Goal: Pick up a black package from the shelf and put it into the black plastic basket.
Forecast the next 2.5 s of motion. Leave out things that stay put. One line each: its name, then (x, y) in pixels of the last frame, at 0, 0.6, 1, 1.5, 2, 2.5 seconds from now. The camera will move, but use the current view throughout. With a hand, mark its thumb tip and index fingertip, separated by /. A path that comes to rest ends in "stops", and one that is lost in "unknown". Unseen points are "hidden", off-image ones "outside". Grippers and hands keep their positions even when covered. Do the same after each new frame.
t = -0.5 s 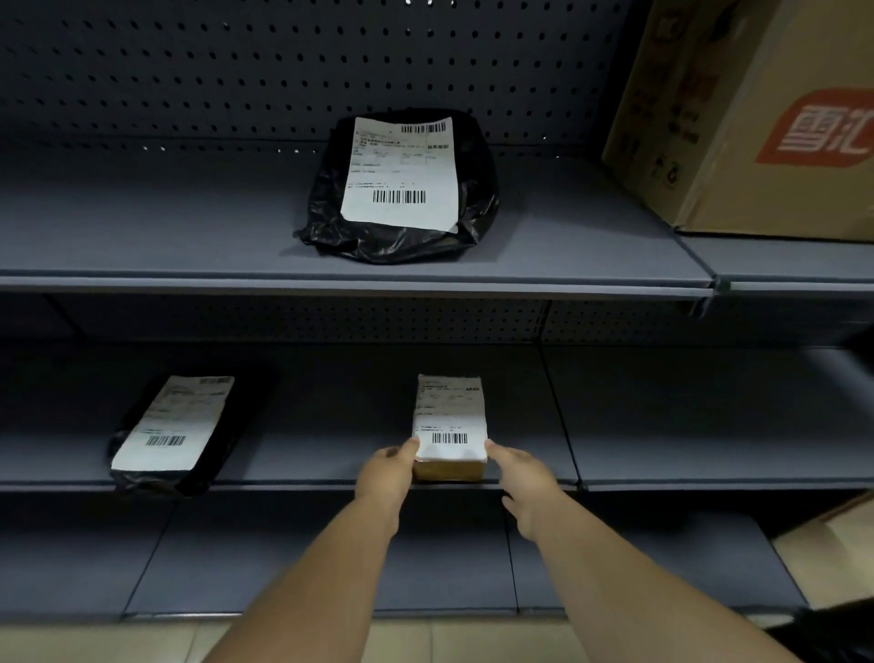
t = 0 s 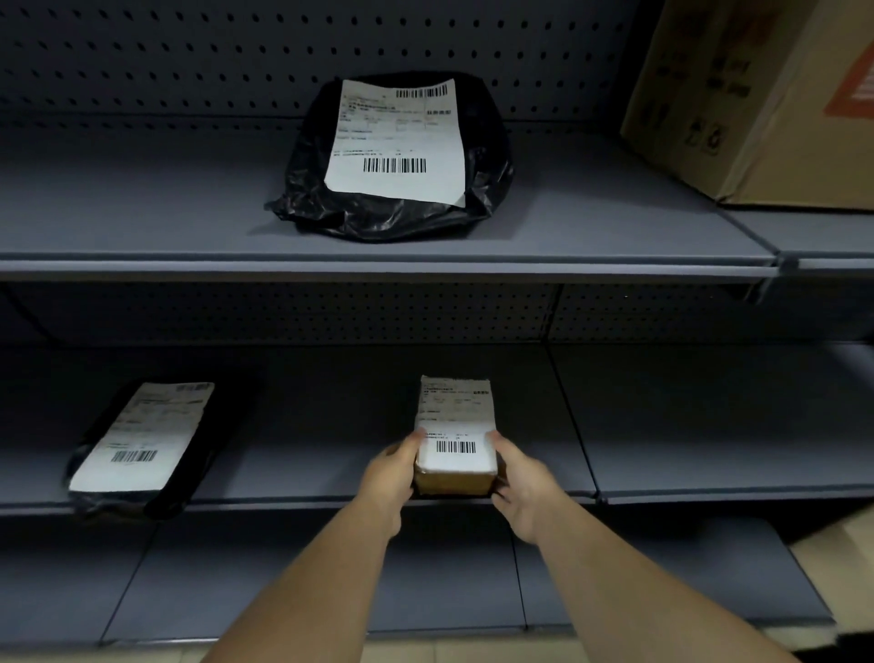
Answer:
small cardboard box with white label: (456, 433) (446, 413) (443, 437) (441, 430) (433, 419) (430, 432)
left hand: (422, 428)/(423, 438) (408, 430)/(406, 419) (401, 461)/(401, 440) (399, 449)/(399, 434) (395, 427)/(393, 423) (396, 431)/(393, 434)
right hand: (485, 434)/(479, 450) (479, 434)/(475, 428) (476, 464)/(474, 444) (473, 455)/(474, 439) (462, 433)/(463, 434) (455, 438)/(460, 444)

